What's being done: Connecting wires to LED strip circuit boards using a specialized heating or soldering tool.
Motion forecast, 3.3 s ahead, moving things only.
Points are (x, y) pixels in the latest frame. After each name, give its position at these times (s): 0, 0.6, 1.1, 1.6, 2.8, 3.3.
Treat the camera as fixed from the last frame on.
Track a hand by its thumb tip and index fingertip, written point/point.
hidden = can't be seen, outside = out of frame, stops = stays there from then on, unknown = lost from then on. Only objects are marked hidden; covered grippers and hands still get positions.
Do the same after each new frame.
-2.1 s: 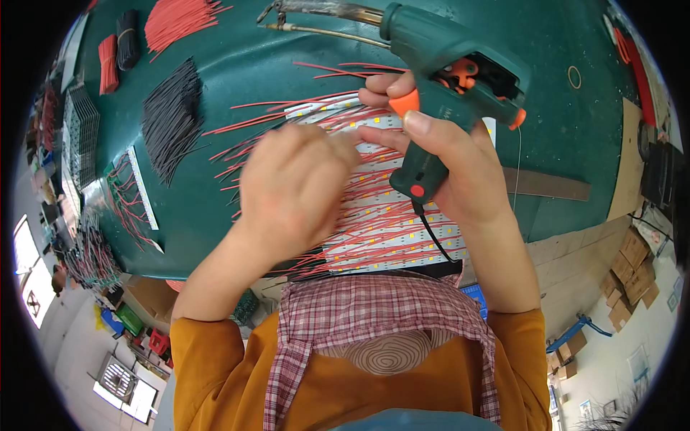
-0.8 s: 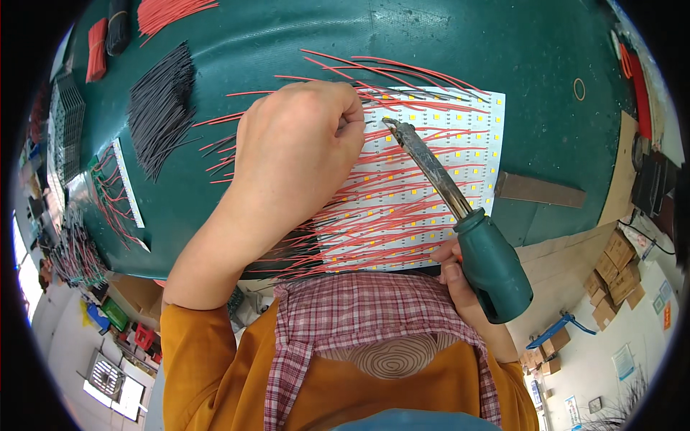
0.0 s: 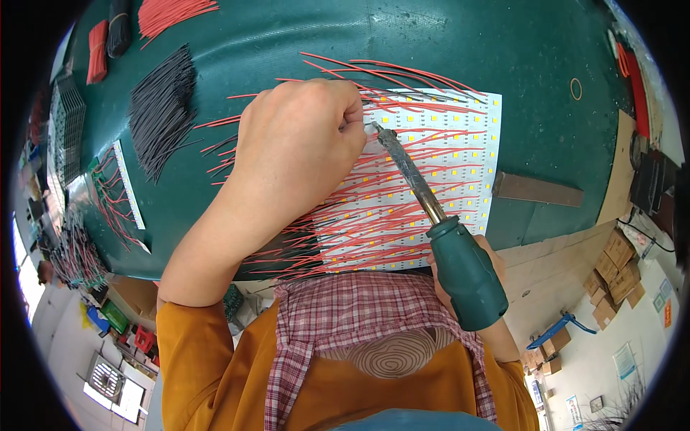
green soldering gun: (455, 248) (471, 232) (504, 223) (497, 223) (496, 227) (492, 218)
small bunch of black wires: hidden hidden hidden (168, 55) (139, 120) (361, 111)
left hand: (345, 122)/(337, 122) (346, 116)/(336, 117) (155, 64)/(158, 40) (162, 60)/(162, 55) (122, 106)/(123, 94) (316, 122)/(337, 100)
right hand: (438, 259)/(439, 241) (432, 261)/(433, 243) (460, 250)/(460, 241) (454, 247)/(455, 237) (450, 250)/(457, 233) (446, 257)/(452, 229)

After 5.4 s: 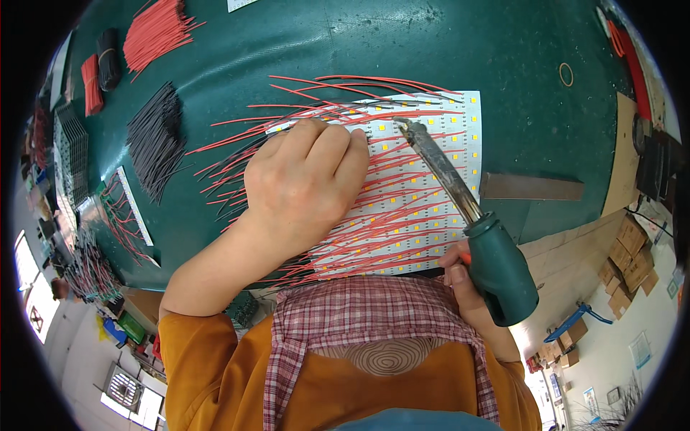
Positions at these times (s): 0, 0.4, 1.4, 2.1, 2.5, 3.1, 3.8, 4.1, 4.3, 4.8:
green soldering gun: (491, 241) (481, 237) (471, 246) (498, 246) (485, 247) (496, 244) (497, 247) (489, 248) (510, 249) (516, 248)
small bunch of black wires: (370, 140) (373, 138) (382, 133) (398, 133) hidden hidden (428, 127) (416, 127) (403, 128) (371, 130)
left hand: (346, 160)/(360, 134) (342, 157)/(354, 136) (358, 152)/(377, 131) (366, 156)/(385, 131) (378, 152)/(396, 129) (378, 158)/(390, 131) (398, 152)/(420, 128) (403, 151)/(422, 128) (405, 151)/(422, 129) (331, 133)/(357, 118)
right hand: (438, 271)/(439, 250) (435, 266)/(439, 250) (442, 268)/(444, 253) (449, 273)/(450, 258) (456, 268)/(455, 255) (450, 271)/(451, 259) (465, 264)/(462, 255) (463, 264)/(459, 259) (455, 276)/(460, 259) (469, 269)/(472, 259)

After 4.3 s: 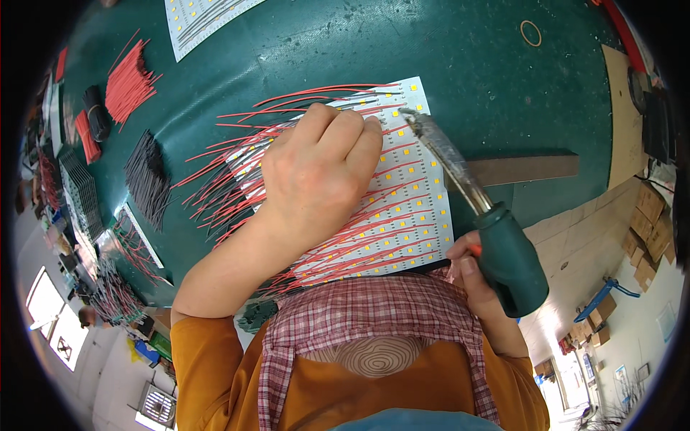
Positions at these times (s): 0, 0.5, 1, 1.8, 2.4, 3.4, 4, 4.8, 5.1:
green soldering gun: (501, 232) (506, 230) (498, 229) (497, 230) (526, 204) (413, 51) (448, 93) (461, 231) (458, 234)
white LED board with attached wires: (350, 183) (350, 183) (350, 183) (350, 183) (356, 185) (348, 183) (333, 190) stops
small bunch of black wires: (347, 131) (309, 143) hidden hidden hidden hidden hidden hidden hidden
left hand: (360, 151)/(370, 126) (273, 154)/(291, 136) (371, 142)/(388, 113) (380, 142)/(394, 118) (287, 131)/(301, 105) (355, 212)/(359, 194) (290, 206)/(295, 178) (297, 168)/(300, 159) (309, 162)/(303, 160)
right hand: (445, 266)/(448, 248) (458, 258)/(458, 248) (454, 256)/(456, 242) (454, 260)/(454, 245) (478, 235)/(480, 195) (388, 97)/(356, 67) (431, 178)/(406, 129) (415, 269)/(412, 246) (416, 269)/(417, 246)

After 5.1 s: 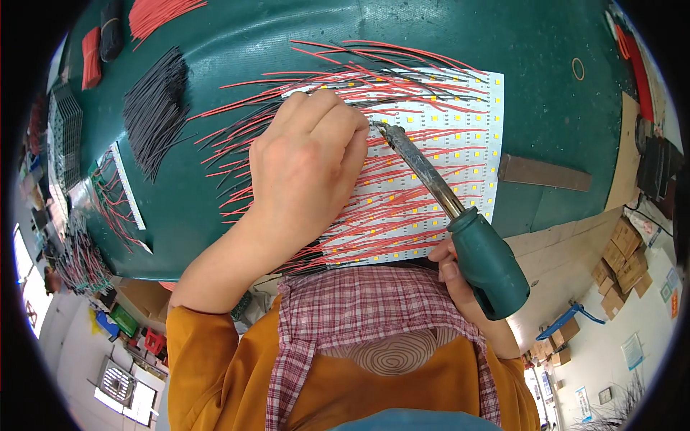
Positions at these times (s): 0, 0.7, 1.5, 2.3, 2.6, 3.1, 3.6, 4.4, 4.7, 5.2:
green soldering gun: (475, 235) (496, 233) (497, 211) (483, 212) (487, 212) (488, 219) (471, 240) (474, 239) (470, 244) (477, 244)
small bunch of black wires: hidden hidden hidden (153, 64) (158, 54) (259, 54) (365, 134) (373, 137) (374, 135) (381, 136)
left hand: (356, 133)/(354, 129) (357, 131)/(356, 128) (160, 66)/(164, 48) (142, 72)/(140, 64) (143, 61)/(136, 72) (230, 65)/(245, 51) (339, 150)/(354, 117) (349, 159)/(359, 132) (347, 153)/(362, 130) (349, 151)/(367, 130)
right hand: (430, 265)/(435, 242) (435, 264)/(438, 244) (458, 239)/(466, 217) (444, 239)/(443, 219) (444, 241)/(446, 217) (447, 247)/(450, 222) (425, 266)/(442, 234) (427, 267)/(436, 246) (439, 264)/(438, 249) (443, 260)/(443, 250)

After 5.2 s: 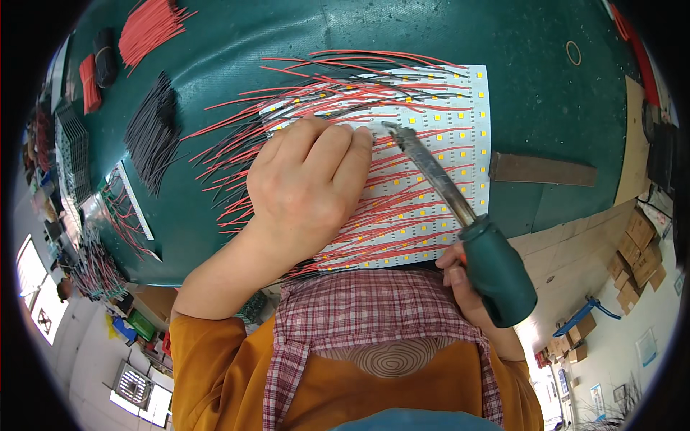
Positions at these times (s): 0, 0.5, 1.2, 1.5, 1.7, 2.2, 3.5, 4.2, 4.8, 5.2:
green soldering gun: (485, 242) (494, 239) (475, 246) (497, 242) (487, 238) (472, 238) (481, 240) (499, 238) (486, 240) (502, 240)
small bunch of black wires: (377, 135) (384, 136) (395, 130) (392, 130) (390, 131) (385, 131) hidden (399, 126) hidden hidden
left hand: (347, 153)/(363, 130) (357, 159)/(369, 132) (363, 150)/(385, 126) (364, 152)/(377, 128) (357, 147)/(377, 126) (358, 156)/(373, 128) (378, 150)/(397, 123) (368, 144)/(389, 117) (392, 148)/(411, 121) (393, 148)/(410, 121)
right hand: (451, 260)/(451, 250) (455, 265)/(463, 237) (451, 257)/(453, 251) (458, 261)/(460, 244) (455, 260)/(455, 244) (451, 256)/(450, 251) (454, 259)/(454, 251) (454, 263)/(458, 248) (460, 259)/(456, 253) (460, 262)/(469, 236)

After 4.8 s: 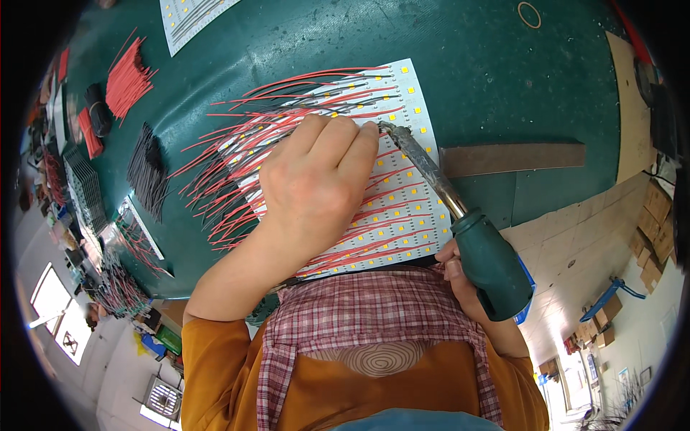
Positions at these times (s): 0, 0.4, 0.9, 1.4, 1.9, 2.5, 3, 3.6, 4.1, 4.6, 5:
green soldering gun: (479, 237) (494, 236) (496, 237) (493, 236) (515, 234) (530, 199) (479, 112) (344, 58) (474, 247) (462, 235) (480, 236)
white LED board with attached wires: (347, 169) (347, 169) (347, 169) (347, 169) (347, 169) (350, 172) (346, 173) (351, 176) (359, 177) stops
left hand: (360, 158)/(372, 129) (360, 158)/(371, 130) (376, 148)/(395, 124) (378, 151)/(396, 123) (379, 147)/(392, 126) (299, 140)/(311, 124) (339, 204)/(347, 186) (357, 207)/(356, 193) (305, 175)/(312, 165) stops
right hand: (453, 258)/(448, 253) (451, 262)/(457, 235) (457, 259)/(460, 239) (458, 255)/(459, 240) (461, 260)/(462, 249) (482, 232)/(484, 198) (448, 166)/(419, 121) (341, 125)/(319, 100) (430, 272)/(428, 241) (425, 270)/(426, 244) (427, 268)/(435, 239)

